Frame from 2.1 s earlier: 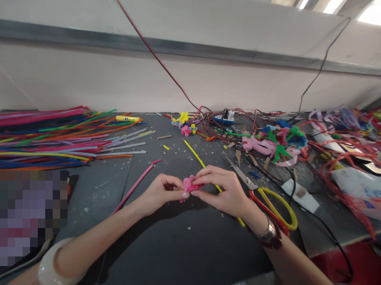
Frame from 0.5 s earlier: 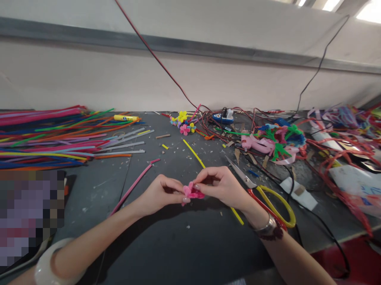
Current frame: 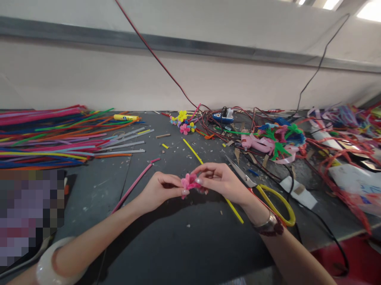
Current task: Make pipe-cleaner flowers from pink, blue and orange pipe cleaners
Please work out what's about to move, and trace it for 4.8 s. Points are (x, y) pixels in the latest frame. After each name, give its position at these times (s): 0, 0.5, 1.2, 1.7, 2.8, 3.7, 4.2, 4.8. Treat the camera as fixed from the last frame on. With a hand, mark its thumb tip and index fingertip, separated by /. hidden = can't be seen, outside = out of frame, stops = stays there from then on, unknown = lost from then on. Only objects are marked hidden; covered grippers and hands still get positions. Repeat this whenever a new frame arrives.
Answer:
pink pipe-cleaner flower: (190, 183) (190, 184) (193, 192) (194, 200) (187, 181) (189, 180) stops
left hand: (189, 194)/(188, 196) (190, 195)/(189, 197) (190, 202)/(187, 206) (191, 211)/(189, 213) (187, 190)/(187, 189) (188, 189)/(187, 188) (189, 188)/(190, 183) (187, 187)/(188, 184)
right hand: (196, 179)/(191, 177) (195, 186)/(191, 179) (196, 180)/(188, 177) (191, 194)/(190, 196) (194, 184)/(190, 183) (192, 189)/(188, 180) (193, 184)/(189, 183) (194, 184)/(191, 176)

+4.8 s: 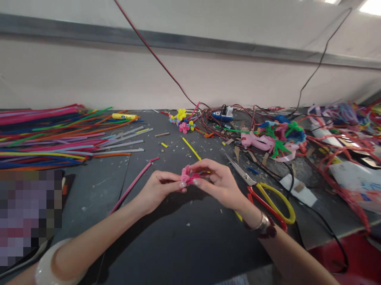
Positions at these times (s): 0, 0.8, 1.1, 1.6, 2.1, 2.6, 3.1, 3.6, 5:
pink pipe-cleaner flower: (188, 176) (190, 178) (187, 175) (187, 178) (187, 181) (188, 192) (191, 185) (191, 183) (183, 189)
left hand: (186, 186)/(187, 183) (188, 187)/(189, 186) (186, 185)/(187, 183) (188, 190)/(189, 188) (188, 192)/(187, 192) (188, 208)/(185, 207) (187, 196)/(185, 200) (186, 193)/(181, 194) (179, 184)/(183, 189)
right hand: (193, 183)/(190, 175) (195, 176)/(197, 174) (194, 182)/(192, 178) (195, 184)/(189, 182) (188, 193)/(184, 181) (183, 208)/(185, 204) (185, 197)/(187, 196) (184, 193)/(184, 199) (183, 197)/(179, 204)

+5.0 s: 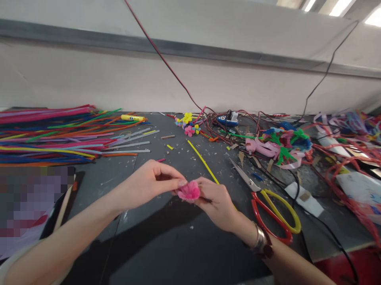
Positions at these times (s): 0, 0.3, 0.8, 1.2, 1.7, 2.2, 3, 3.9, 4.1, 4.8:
pink pipe-cleaner flower: (189, 191) (193, 186) (195, 187) (198, 188) (196, 186) (197, 186) (196, 190) (194, 188) (194, 188) (191, 192)
left hand: (186, 185)/(190, 190) (189, 188)/(192, 183) (189, 198)/(196, 193) (191, 200)/(198, 197) (184, 197)/(194, 195) (182, 204)/(195, 202) (189, 190)/(193, 182) (191, 196)/(195, 200) (191, 195)/(195, 199) (189, 186)/(191, 191)
right hand: (189, 199)/(186, 205) (191, 194)/(184, 195) (192, 193)/(187, 196) (193, 193)/(191, 201) (193, 190)/(189, 196) (195, 191)/(192, 198) (194, 195)/(189, 200) (192, 193)/(188, 198) (191, 193)/(189, 199) (189, 196)/(187, 202)

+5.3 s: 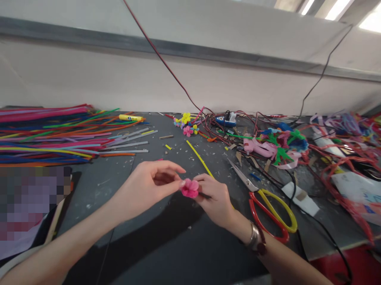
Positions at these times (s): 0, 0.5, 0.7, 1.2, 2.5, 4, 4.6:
pink pipe-cleaner flower: (190, 188) (190, 187) (190, 187) (192, 183) (192, 176) (193, 168) (196, 171)
left hand: (187, 182)/(187, 176) (189, 191)/(186, 186) (189, 191)/(188, 182) (177, 180)/(180, 174) (190, 182)/(188, 187) (191, 179)/(189, 185) (195, 181)/(195, 188)
right hand: (189, 193)/(186, 198) (191, 192)/(187, 196) (191, 191)/(186, 194) (192, 189)/(188, 191) (189, 185)/(187, 186) (195, 179)/(192, 179) (196, 177)/(192, 179)

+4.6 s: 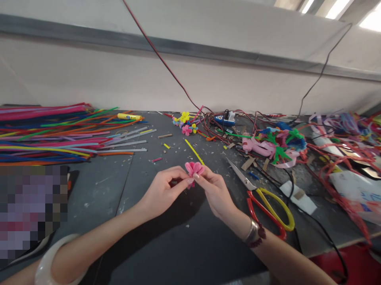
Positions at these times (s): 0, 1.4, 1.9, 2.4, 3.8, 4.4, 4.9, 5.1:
pink pipe-cleaner flower: (194, 169) (197, 171) (199, 169) (196, 167) (203, 166) (205, 167) (200, 164) (205, 164)
long pink pipe cleaner: hidden (171, 203) hidden hidden (172, 205) (166, 212) (167, 217) (179, 204)

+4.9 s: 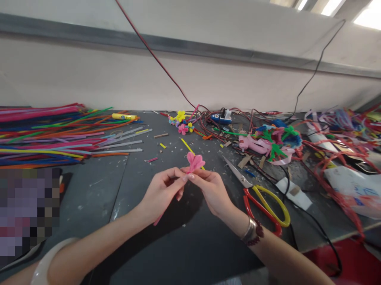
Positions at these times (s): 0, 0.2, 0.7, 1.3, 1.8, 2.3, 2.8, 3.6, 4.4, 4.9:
pink pipe-cleaner flower: (195, 163) (199, 163) (197, 159) (178, 175) (178, 177) (176, 184) (178, 175) (177, 174) (173, 171) (168, 167)
long pink pipe cleaner: (160, 218) (173, 205) (193, 196) hidden hidden hidden hidden (193, 187) (187, 179) (179, 182)
left hand: (192, 178)/(187, 187) (194, 181)/(194, 185) (183, 180)/(187, 177) (177, 182)/(181, 187) (177, 178)/(177, 186) (178, 185)/(175, 192) (176, 182)/(172, 190) (177, 179)/(181, 167) (180, 177)/(181, 171) (176, 170)/(174, 172)
right hand: (189, 176)/(184, 172) (193, 171)/(186, 170) (198, 165)/(189, 165) (190, 180)/(180, 173) (186, 181)/(182, 178) (183, 186)/(174, 184) (185, 182)/(178, 179) (187, 177)/(181, 173) (184, 181)/(179, 180) (184, 188)/(180, 191)

